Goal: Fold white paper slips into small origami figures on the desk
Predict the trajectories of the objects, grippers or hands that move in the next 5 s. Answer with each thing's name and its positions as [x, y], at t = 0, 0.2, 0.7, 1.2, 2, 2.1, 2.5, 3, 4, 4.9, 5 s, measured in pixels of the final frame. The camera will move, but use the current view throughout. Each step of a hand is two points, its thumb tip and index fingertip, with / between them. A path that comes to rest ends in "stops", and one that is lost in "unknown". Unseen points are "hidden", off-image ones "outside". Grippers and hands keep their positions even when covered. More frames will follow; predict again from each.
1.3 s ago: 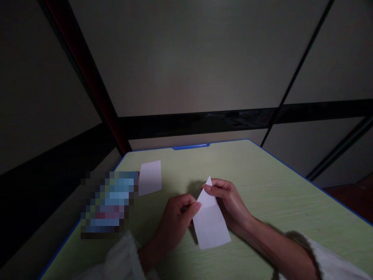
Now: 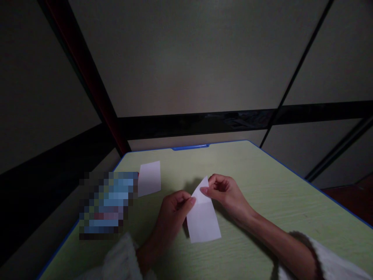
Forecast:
white folded paper slip: [203, 215] [199, 215] [201, 249] [202, 232] [200, 223] [201, 223] [200, 223] [200, 224] [198, 216] [203, 217] [204, 217]
left hand: [197, 199]/[192, 209] [196, 197]/[193, 208] [208, 221]/[202, 228] [203, 209]/[200, 218] [199, 206]/[200, 210] [200, 206]/[200, 210] [201, 205]/[201, 210] [200, 204]/[201, 210] [194, 199]/[193, 210] [193, 193]/[195, 204] [197, 197]/[193, 212]
right hand: [201, 190]/[210, 192] [203, 193]/[211, 192] [226, 227]/[215, 231] [210, 206]/[218, 213] [199, 202]/[205, 203] [199, 202]/[205, 203] [198, 201]/[205, 203] [199, 200]/[205, 203] [197, 196]/[199, 200] [200, 190]/[207, 201] [200, 191]/[208, 203]

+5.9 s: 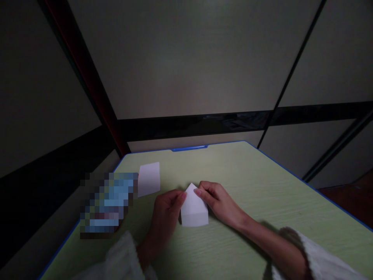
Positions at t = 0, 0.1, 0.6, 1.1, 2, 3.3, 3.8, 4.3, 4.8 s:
white folded paper slip: [194, 208] [194, 208] [202, 220] [204, 235] [204, 193] [193, 196] [191, 195] [198, 207] [197, 212]
left hand: [187, 194]/[185, 206] [187, 194]/[186, 207] [195, 199]/[190, 214] [194, 201]/[186, 212] [201, 209]/[198, 215] [183, 192]/[182, 206] [185, 191]/[182, 204] [191, 197]/[189, 210] [190, 201]/[186, 212]
right hand: [195, 190]/[205, 201] [195, 190]/[206, 203] [195, 197]/[202, 206] [196, 208]/[206, 214] [204, 179]/[208, 183] [201, 190]/[199, 199] [200, 191]/[191, 192] [198, 190]/[201, 197] [193, 205]/[198, 207]

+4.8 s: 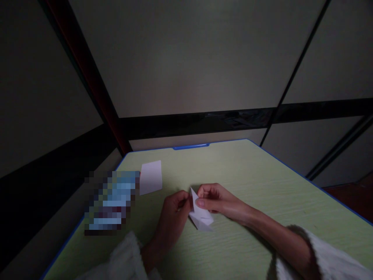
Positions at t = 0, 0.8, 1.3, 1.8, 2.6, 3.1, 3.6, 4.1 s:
white folded paper slip: [200, 211] [203, 211] [200, 206] [203, 219] [194, 204] stops
left hand: [193, 199]/[190, 211] [196, 196]/[194, 203] [197, 199]/[197, 205] [200, 208]/[198, 214] [194, 195]/[189, 190] [192, 193]/[192, 193] [200, 197]/[201, 201] [198, 197]/[202, 198]
right hand: [196, 203]/[202, 205] [198, 218]/[201, 217] [193, 215]/[201, 216] [207, 208]/[200, 190] [205, 198]/[210, 199] [200, 194]/[206, 197] stops

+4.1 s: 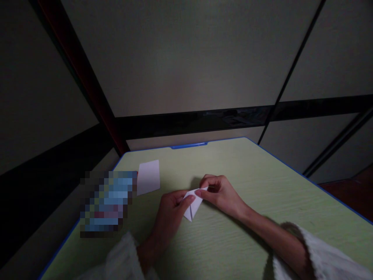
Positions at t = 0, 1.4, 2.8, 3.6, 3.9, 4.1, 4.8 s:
left hand: [196, 196]/[200, 197] [189, 192]/[191, 191] stops
right hand: [197, 192]/[201, 196] [197, 185]/[198, 184] [198, 182]/[197, 184] [199, 183]/[198, 184] [199, 183]/[199, 184] [199, 182]/[200, 185] [206, 171]/[200, 181]

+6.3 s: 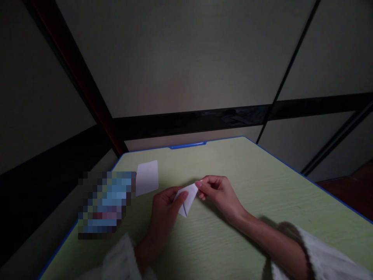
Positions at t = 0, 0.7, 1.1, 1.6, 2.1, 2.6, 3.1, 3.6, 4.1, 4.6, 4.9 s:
white folded paper slip: [187, 198] [187, 199] [187, 199] [186, 199] [187, 199] [187, 201] [193, 206] [196, 207] [194, 203] [190, 201] [188, 199]
left hand: [189, 192]/[191, 192] [191, 193]/[193, 192] [192, 194]/[194, 192] [190, 193]/[194, 194] [189, 193]/[192, 194] [191, 194]/[193, 194] [193, 198]/[194, 207] [193, 199]/[194, 211] [191, 196]/[193, 204] [186, 194]/[186, 201] [185, 192]/[185, 200]
right hand: [196, 182]/[197, 191] [194, 185]/[198, 192] [195, 186]/[198, 192] [196, 184]/[200, 193] [194, 182]/[200, 196] [194, 184]/[199, 197] [194, 188]/[203, 196] [195, 185]/[204, 201] [193, 188]/[199, 200] [192, 193]/[198, 202] [191, 193]/[199, 206]

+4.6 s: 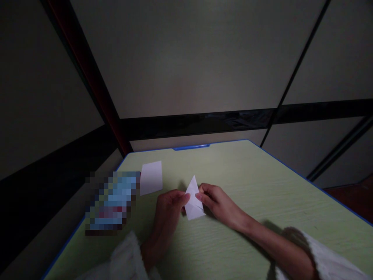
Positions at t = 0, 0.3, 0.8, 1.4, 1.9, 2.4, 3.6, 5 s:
white folded paper slip: [194, 201] [193, 200] [189, 194] [186, 188] [197, 193] [214, 214] [231, 206] [208, 201]
left hand: [190, 194]/[190, 202] [190, 193]/[190, 201] [185, 190]/[184, 195] [182, 188]/[181, 191] [196, 195]/[196, 195] [201, 205]/[202, 209] [202, 213]/[207, 227] [199, 201]/[204, 209]
right hand: [196, 194]/[202, 203] [196, 194]/[203, 207] [194, 196]/[204, 209] [196, 194]/[198, 199] [202, 185]/[207, 196] [212, 199]/[217, 203] [227, 188]/[229, 191] [206, 191]/[208, 194]

